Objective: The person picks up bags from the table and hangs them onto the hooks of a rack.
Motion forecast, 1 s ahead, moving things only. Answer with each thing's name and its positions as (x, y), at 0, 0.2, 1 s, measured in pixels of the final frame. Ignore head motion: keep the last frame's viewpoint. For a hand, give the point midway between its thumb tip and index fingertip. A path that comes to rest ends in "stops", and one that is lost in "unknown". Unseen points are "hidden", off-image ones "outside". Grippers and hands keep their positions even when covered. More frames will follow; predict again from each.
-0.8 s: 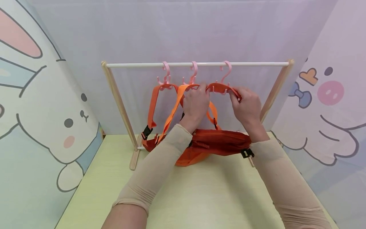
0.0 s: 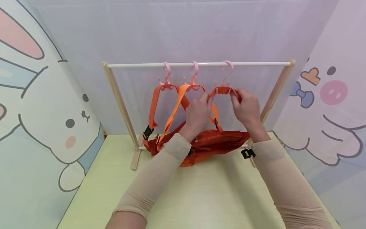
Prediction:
left hand: (213, 99) (212, 103) (204, 112)

